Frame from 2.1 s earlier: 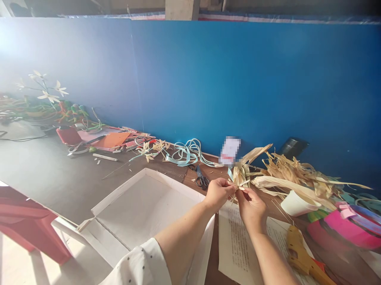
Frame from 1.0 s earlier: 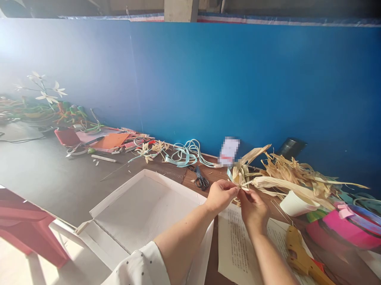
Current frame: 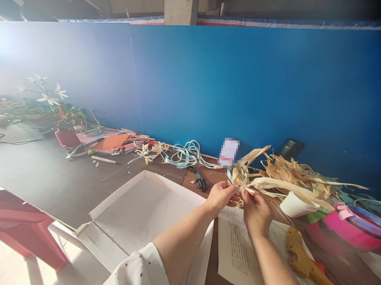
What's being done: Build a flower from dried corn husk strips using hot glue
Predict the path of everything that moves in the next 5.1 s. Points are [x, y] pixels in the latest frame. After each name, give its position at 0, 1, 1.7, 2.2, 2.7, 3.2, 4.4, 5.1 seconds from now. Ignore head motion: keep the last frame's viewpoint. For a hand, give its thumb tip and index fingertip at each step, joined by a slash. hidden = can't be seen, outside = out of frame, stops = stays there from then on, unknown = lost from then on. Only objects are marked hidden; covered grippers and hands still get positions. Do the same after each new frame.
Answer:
left hand: [240, 186]/[236, 190] [244, 190]/[240, 193] [247, 190]/[244, 193] [245, 185]/[246, 196] [248, 187]/[249, 197] [250, 194]/[243, 198] [243, 194]/[240, 196] [244, 195]/[239, 197]

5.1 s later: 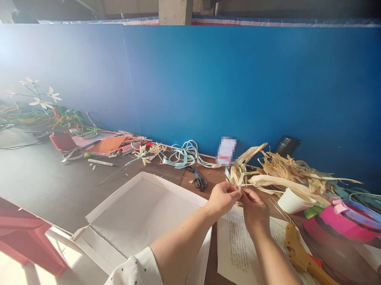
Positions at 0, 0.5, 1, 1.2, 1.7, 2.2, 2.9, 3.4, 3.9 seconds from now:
left hand: [241, 193]/[237, 195] [240, 195]/[236, 196] [240, 189]/[236, 192] [238, 187]/[236, 187] [241, 188]/[239, 191] [239, 190]/[238, 192] [240, 189]/[237, 191] stops
right hand: [239, 188]/[238, 187] [240, 189]/[238, 186] [240, 189]/[239, 185] [241, 190]/[238, 184] [241, 192]/[241, 181] [241, 193]/[241, 181] [240, 194]/[239, 186] [252, 188]/[239, 199] [245, 193]/[241, 198]

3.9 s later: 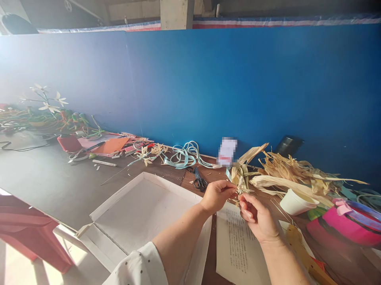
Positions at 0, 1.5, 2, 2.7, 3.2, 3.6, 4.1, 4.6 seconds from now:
corn husk flower in progress: [241, 190] [241, 189] [240, 189] [242, 192] [244, 204] [244, 204] [241, 198] [240, 192]
left hand: [238, 189]/[237, 189] [239, 188]/[238, 189] [239, 186]/[238, 189] [242, 191]/[240, 193] [244, 205]/[246, 208] [244, 205]/[246, 206] [243, 198]/[242, 200] [239, 192]/[239, 194]
right hand: [244, 193]/[240, 198] [236, 193]/[234, 199] [237, 194]/[236, 200] [265, 186]/[251, 188] [249, 194]/[247, 194] [246, 194]/[246, 195] [242, 189]/[240, 188] [234, 184]/[236, 186]

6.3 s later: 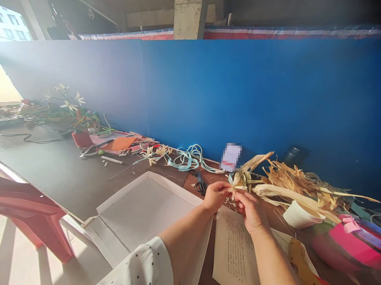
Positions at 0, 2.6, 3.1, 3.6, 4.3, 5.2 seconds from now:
yellow hot glue gun: [299, 260] [266, 219] stops
right hand: [234, 191]/[234, 192] [261, 227]/[256, 224] [261, 227]/[256, 224] unknown

